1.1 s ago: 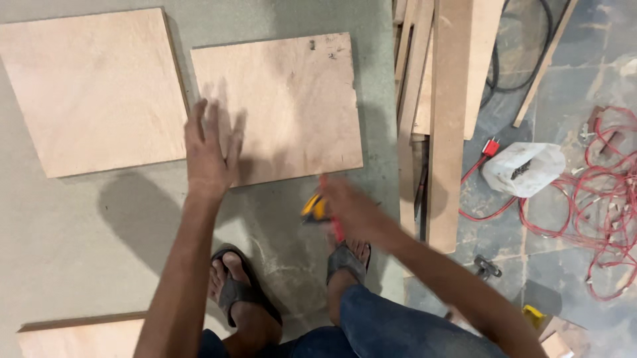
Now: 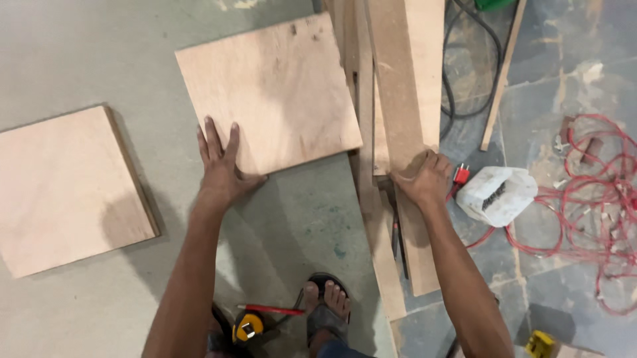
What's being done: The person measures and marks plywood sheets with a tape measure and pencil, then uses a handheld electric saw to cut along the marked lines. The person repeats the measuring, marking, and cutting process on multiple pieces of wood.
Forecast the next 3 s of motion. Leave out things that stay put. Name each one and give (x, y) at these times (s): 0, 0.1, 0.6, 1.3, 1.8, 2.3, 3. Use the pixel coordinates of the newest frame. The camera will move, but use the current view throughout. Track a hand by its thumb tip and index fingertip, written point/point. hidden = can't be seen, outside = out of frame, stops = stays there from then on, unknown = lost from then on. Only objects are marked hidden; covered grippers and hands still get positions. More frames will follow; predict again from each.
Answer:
square plywood panel with dark marks: (271, 94) (278, 90) (276, 70) (254, 65) stops
long brown wooden plank: (401, 114) (403, 117) (377, 131) (292, 73) (289, 57) (289, 60) (297, 66)
left hand: (267, 187)/(235, 128) (271, 177)/(239, 118) (269, 158)/(241, 98) (264, 62)/(255, 35) (262, 67)/(260, 43) stops
right hand: (391, 174)/(429, 152) (395, 174)/(430, 155) (369, 194)/(403, 173) (324, 157)/(331, 147) (320, 153)/(327, 142) (320, 153)/(326, 144) (324, 150)/(329, 141)

